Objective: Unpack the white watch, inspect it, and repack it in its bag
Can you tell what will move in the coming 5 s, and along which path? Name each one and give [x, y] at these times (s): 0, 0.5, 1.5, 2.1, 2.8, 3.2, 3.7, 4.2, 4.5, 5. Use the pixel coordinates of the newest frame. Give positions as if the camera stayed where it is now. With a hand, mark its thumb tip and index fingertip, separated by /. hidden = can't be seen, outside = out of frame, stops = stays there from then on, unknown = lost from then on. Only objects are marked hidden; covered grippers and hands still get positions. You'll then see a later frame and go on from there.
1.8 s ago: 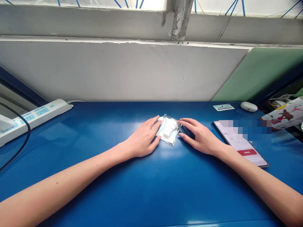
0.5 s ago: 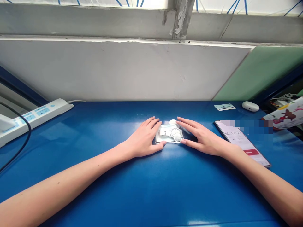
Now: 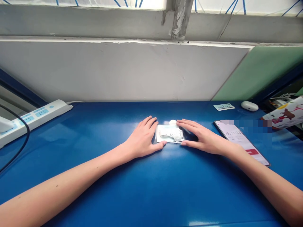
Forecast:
right hand: [182, 144]/[175, 124] [182, 144]/[178, 121] [188, 133]/[180, 129] [185, 134]/[177, 123] [180, 143]/[176, 124] [181, 143]/[180, 122] [179, 142]/[177, 122] [178, 135]/[175, 126] [181, 133]/[174, 126] [182, 133]/[175, 123]

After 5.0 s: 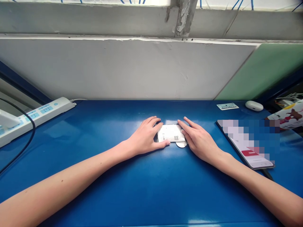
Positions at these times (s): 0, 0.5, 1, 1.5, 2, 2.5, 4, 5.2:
white wristwatch: hidden hidden hidden hidden hidden hidden [186, 132] [190, 122]
left hand: [169, 144]/[165, 126] [169, 143]/[164, 126] [168, 142]/[165, 126] [166, 141]/[164, 127] [165, 141]/[164, 126] [167, 141]/[165, 126] [166, 140]/[166, 126] [167, 137]/[163, 127]
right hand: [184, 132]/[177, 122] [185, 131]/[175, 124] [184, 129]/[175, 125] [188, 131]/[177, 125] [185, 133]/[179, 133] [183, 135]/[180, 130] [186, 139]/[181, 128] [195, 123]/[190, 120]

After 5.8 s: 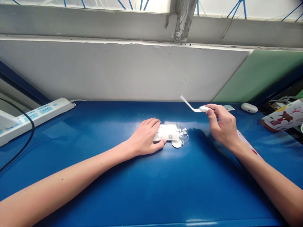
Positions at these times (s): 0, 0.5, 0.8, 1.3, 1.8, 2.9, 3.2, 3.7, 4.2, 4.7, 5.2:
white wristwatch: [201, 109] [190, 119] [186, 123] [184, 125] [183, 109] [169, 121] [169, 121] [169, 122] [169, 122] stops
left hand: [165, 140]/[163, 126] [165, 134]/[160, 112] [165, 131]/[163, 110] [172, 137]/[175, 126] [174, 126]/[178, 137] [177, 128]/[179, 136] [176, 130]/[181, 139] [179, 130]/[180, 134] [180, 132]/[184, 137] [182, 134]/[183, 141] [183, 134]/[185, 136]
right hand: [209, 111]/[203, 107] [196, 121]/[192, 115] [191, 125]/[189, 119] [183, 127]/[184, 122] [176, 99]/[167, 115] [170, 99]/[154, 105] [170, 99]/[153, 106] [167, 101]/[162, 102] [163, 108]/[154, 108] [165, 104]/[153, 104] [167, 102]/[156, 108]

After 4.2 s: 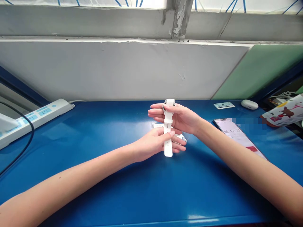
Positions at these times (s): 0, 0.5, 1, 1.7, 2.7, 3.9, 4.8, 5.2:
white wristwatch: [168, 120] [168, 121] [170, 119] [169, 119] [177, 112] [168, 119] [163, 116] [175, 126]
left hand: [180, 130]/[184, 135] [181, 132]/[182, 139] [182, 132]/[184, 135] [177, 132]/[180, 132] [176, 126]/[179, 121] [177, 127]/[181, 132] [159, 121]/[164, 116] [168, 134]/[175, 130]
right hand: [162, 107]/[153, 107] [164, 102]/[152, 103] [166, 101]/[155, 107] [168, 103]/[157, 103] [175, 93]/[171, 97] [171, 93]/[155, 106] [167, 113]/[165, 116] [178, 129]/[173, 125]

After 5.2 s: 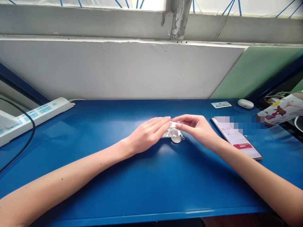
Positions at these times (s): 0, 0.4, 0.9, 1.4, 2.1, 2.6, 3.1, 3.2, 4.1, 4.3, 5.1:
white wristwatch: [172, 124] [182, 122] [184, 123] [177, 128] [177, 128] hidden hidden hidden hidden hidden hidden
left hand: [166, 131]/[173, 128] [167, 138]/[170, 124] [165, 137]/[169, 126] [164, 136]/[168, 126] [164, 137]/[168, 125] stops
right hand: [175, 126]/[171, 122] [185, 119]/[186, 119] [189, 120]/[188, 119] [180, 126]/[178, 126] [184, 130]/[176, 127] [180, 136]/[173, 132] [178, 138]/[173, 133] [180, 132]/[175, 125] [179, 136]/[173, 125] [178, 137]/[172, 128] [175, 143]/[169, 127]

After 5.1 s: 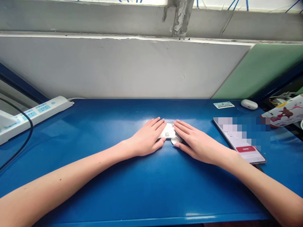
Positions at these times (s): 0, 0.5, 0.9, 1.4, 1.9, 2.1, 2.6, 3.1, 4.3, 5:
white wristwatch: hidden hidden hidden hidden hidden hidden hidden [181, 121] [173, 132] [173, 134]
clear plastic bag with white card: [168, 131] [168, 131] [167, 131] [167, 131] [168, 130] [169, 130] [170, 130] [177, 125] [176, 136] [174, 136]
left hand: [165, 139]/[168, 125] [166, 140]/[168, 125] [167, 141]/[167, 125] [167, 141]/[167, 124] [167, 139]/[168, 124] [166, 139]/[170, 126] [167, 138]/[169, 123] [166, 138]/[168, 123] [166, 145]/[168, 123] [165, 142]/[169, 124]
right hand: [176, 145]/[170, 128] [172, 145]/[171, 128] [170, 141]/[169, 130] [173, 139]/[170, 127] [178, 133]/[172, 123] [183, 129]/[174, 122] [183, 126]/[177, 126] [193, 116]/[191, 118] [181, 125]/[178, 123] [181, 150]/[176, 120]

